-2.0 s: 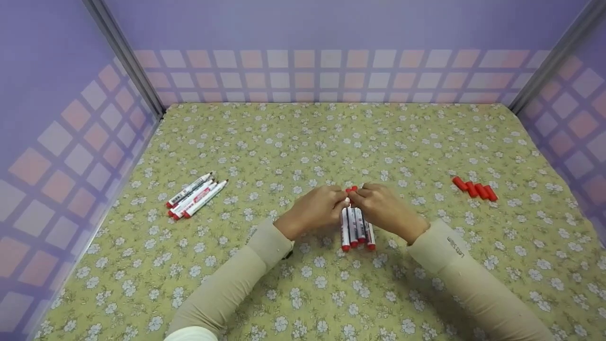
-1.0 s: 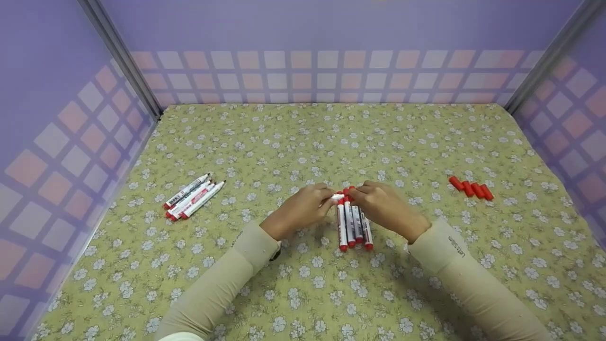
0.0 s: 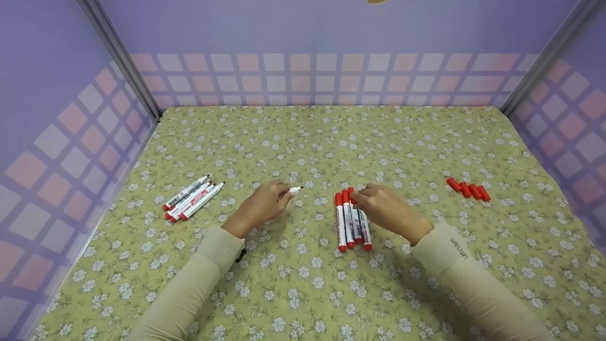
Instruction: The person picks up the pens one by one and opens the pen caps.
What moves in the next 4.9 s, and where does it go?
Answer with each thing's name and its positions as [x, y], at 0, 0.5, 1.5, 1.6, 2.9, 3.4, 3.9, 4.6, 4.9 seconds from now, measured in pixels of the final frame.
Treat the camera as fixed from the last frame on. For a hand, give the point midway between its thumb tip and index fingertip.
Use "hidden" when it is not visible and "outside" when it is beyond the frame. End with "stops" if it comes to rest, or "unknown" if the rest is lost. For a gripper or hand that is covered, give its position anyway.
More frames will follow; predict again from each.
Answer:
white marker pen with red end: [293, 191] [271, 189] [226, 188] [225, 188] [221, 192] [209, 205] stops
red pen cap: [354, 201] [356, 201] [357, 203] [357, 203] [360, 204] [364, 200] [377, 194] [399, 186] [410, 183]
left hand: [290, 192] [271, 189] [225, 186] [224, 186] [215, 191] [227, 186] [249, 186] [284, 191] [300, 194]
right hand: [349, 199] [350, 201] [354, 205] [354, 205] [356, 206] [359, 198] [372, 192] [392, 185] [405, 182]

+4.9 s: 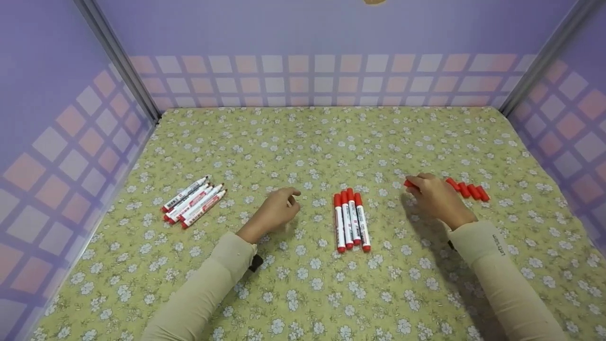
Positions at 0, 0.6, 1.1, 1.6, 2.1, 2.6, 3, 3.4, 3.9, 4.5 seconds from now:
red pen cap: [409, 184] [434, 179] [457, 180] [478, 182] [489, 188] [489, 193] stops
left hand: [299, 195] [324, 201] [335, 202] [337, 206] [335, 211] [333, 203] [333, 202] [334, 204] [336, 207] [339, 208]
right hand: [403, 182] [428, 178] [449, 178] [469, 179] [483, 185] [484, 190] [482, 191] [482, 191] [483, 189] [486, 183]

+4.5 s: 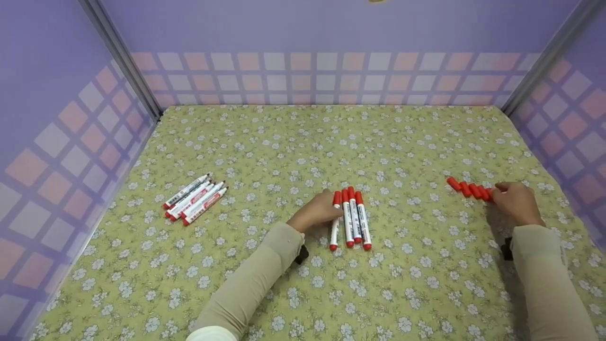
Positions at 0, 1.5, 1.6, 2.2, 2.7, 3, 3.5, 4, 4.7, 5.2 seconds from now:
white marker pen with red end: [335, 224] [336, 197] [338, 197] [341, 197] [345, 199] [344, 200] [341, 201] [339, 201] [335, 198] [316, 193]
red pen cap: [338, 198] [348, 192] [350, 192] [356, 195] [360, 200] [357, 202] [352, 201] [350, 202] [353, 197] [358, 197]
left hand: [340, 206] [337, 192] [338, 192] [345, 193] [351, 197] [350, 197] [344, 202] [343, 203] [339, 199] [318, 195]
right hand: [488, 182] [413, 170] [404, 173] [371, 184] [352, 197] [350, 202] [348, 201] [347, 202] [349, 195] [353, 197]

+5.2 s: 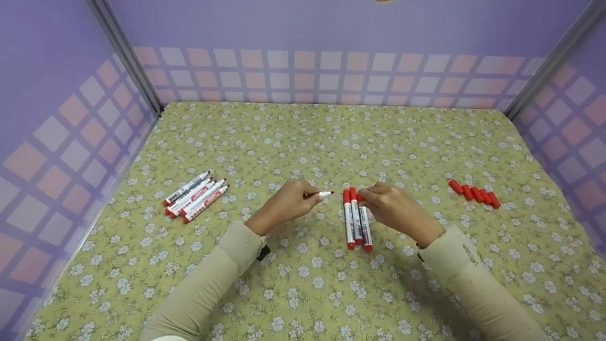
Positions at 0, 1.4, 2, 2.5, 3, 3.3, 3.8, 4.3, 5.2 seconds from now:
white marker pen with red end: [322, 194] [248, 188] [230, 191] [225, 196] [226, 195] [213, 208] stops
red pen cap: [361, 198] [364, 201] [365, 203] [365, 204] [366, 206] [369, 204] [385, 194] [412, 185] [457, 178]
left hand: [320, 195] [245, 183] [226, 188] [219, 194] [220, 194] [228, 186] [250, 184] [283, 187] [331, 197]
right hand: [355, 198] [359, 200] [359, 203] [360, 204] [361, 206] [363, 205] [379, 195] [405, 187] [449, 175]

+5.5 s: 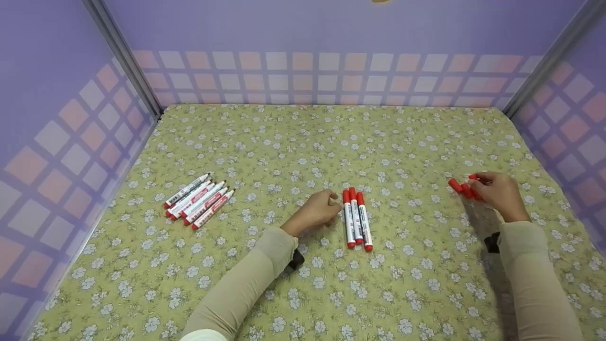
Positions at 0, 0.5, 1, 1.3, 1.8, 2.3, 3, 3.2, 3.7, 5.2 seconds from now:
red pen cap: [473, 177] [496, 185] [501, 196] [500, 197] stops
white marker pen with red end: [348, 221] [348, 221] [348, 221] [348, 221] [349, 221] [347, 222] [342, 223] [342, 222] [338, 217] [352, 201]
red pen cap: [346, 196] [346, 196] [346, 196] [346, 196] [345, 196] [345, 195] [346, 194] [346, 194] [347, 192] [364, 201]
left hand: [337, 198] [341, 204] [343, 208] [344, 210] [341, 201] [341, 199] [342, 209] [344, 208] [342, 203] [351, 197]
right hand: [466, 174] [487, 180] [496, 190] stops

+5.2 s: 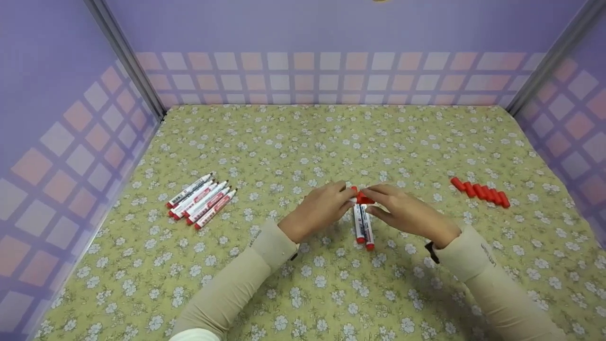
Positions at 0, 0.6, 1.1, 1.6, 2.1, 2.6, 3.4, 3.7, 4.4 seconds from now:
white marker pen with red end: [353, 200] [334, 198] [336, 200] [353, 203] [354, 203] [354, 203] [346, 203] [334, 199] [298, 193]
left hand: [353, 196] [354, 196] [355, 198] [352, 200] [353, 202] [353, 203] [343, 202] [331, 199] [295, 193]

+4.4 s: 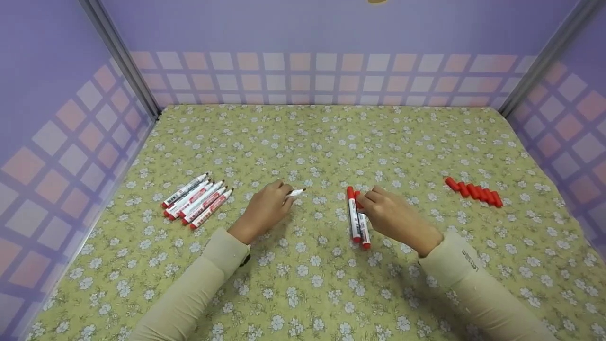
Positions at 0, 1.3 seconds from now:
white marker pen with red end: [294, 193] [238, 197]
left hand: [291, 193] [230, 199]

